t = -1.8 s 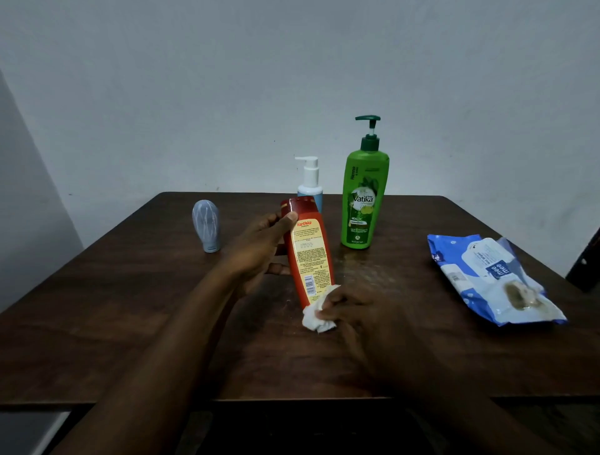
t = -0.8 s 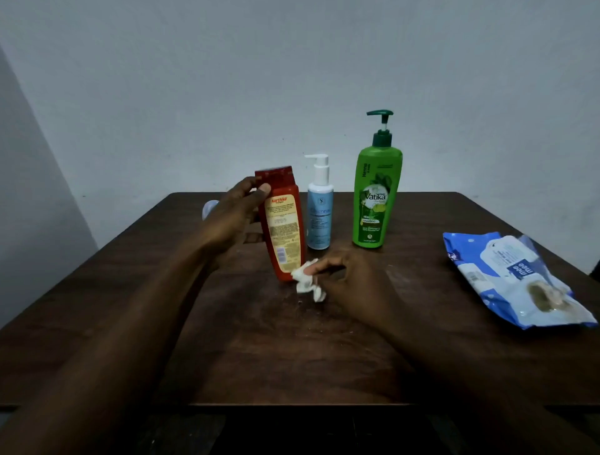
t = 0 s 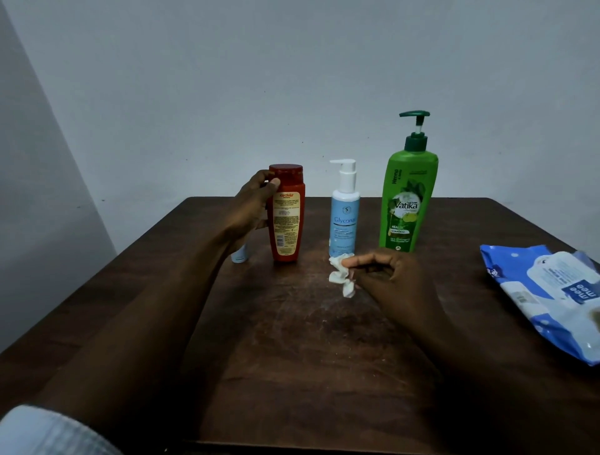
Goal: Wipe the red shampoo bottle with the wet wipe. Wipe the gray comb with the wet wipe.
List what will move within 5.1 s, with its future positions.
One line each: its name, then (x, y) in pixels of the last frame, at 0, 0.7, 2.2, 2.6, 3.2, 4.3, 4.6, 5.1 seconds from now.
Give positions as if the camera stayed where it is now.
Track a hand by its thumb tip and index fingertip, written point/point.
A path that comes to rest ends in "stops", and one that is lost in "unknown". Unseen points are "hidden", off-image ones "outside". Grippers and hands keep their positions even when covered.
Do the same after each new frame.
white wet wipe: (341, 274) (343, 275) (371, 251) (363, 266) (360, 255) (335, 284) (336, 289) (368, 250)
small gray-blue squeeze bottle: (239, 253) (239, 253) (349, 281) (352, 285) stops
left hand: (276, 179)/(283, 174) (273, 179)/(279, 170) (367, 324)/(340, 299) (374, 318)/(347, 300) (374, 317)/(347, 297) (357, 320)/(343, 307) (361, 317)/(342, 299) (360, 317)/(337, 295)
right hand: (349, 272)/(346, 260) (351, 273)/(346, 262) (383, 254)/(376, 243) (381, 282)/(367, 264) (367, 252)/(360, 229) (344, 304)/(327, 295) (347, 304)/(333, 296) (368, 240)/(359, 231)

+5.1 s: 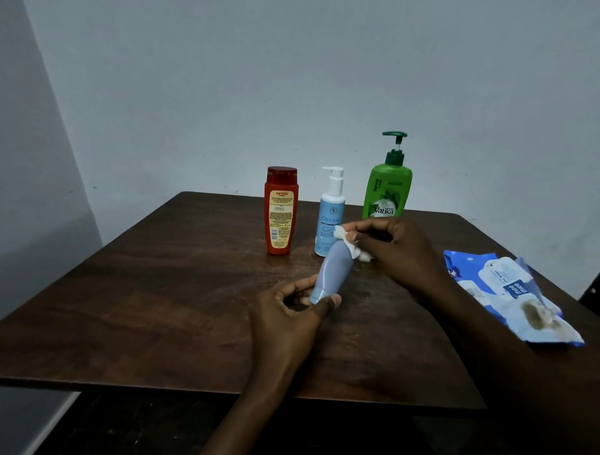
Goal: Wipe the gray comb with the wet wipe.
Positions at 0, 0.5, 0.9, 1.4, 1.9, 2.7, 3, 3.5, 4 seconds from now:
white wet wipe: (350, 243) (345, 265) (335, 271) (335, 205) (323, 246) (334, 216) (333, 235) (327, 268) (338, 270)
small gray-blue squeeze bottle: (334, 271) (325, 258) (329, 242) (335, 248) (316, 236) (320, 241) (318, 245) (320, 242) (319, 253)
left hand: (339, 298)/(322, 279) (336, 291)/(317, 273) (327, 275)/(324, 249) (322, 269)/(338, 255) (303, 259)/(334, 248) (308, 246)/(320, 245) (310, 255)/(322, 242) (321, 264)/(323, 248) (320, 273)/(318, 251)
right hand: (350, 235)/(343, 227) (346, 262)/(343, 248) (340, 273)/(343, 258) (348, 198)/(347, 188) (337, 256)/(335, 235) (340, 211)/(342, 198) (340, 237)/(341, 222) (335, 284)/(331, 267) (346, 279)/(346, 266)

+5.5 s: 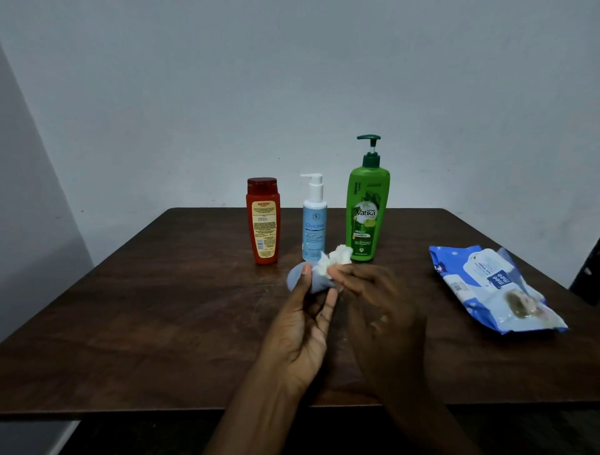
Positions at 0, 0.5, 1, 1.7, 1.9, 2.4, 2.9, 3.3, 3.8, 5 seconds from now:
white wet wipe: (333, 260) (322, 258) (312, 255) (305, 271) (312, 262) (301, 268) (301, 271) (302, 271) (308, 263) (395, 294)
small gray-blue squeeze bottle: (310, 279) (311, 268) (304, 243) (303, 250) (279, 248) (215, 230) (216, 239) stops
left hand: (315, 269)/(323, 267) (318, 267)/(321, 261) (305, 256)/(303, 234) (314, 287)/(298, 245) (288, 275)/(277, 243) (227, 248)/(220, 235) (221, 253)/(214, 241) (224, 255)/(215, 241) (240, 237)/(246, 226) (310, 307)/(312, 298)

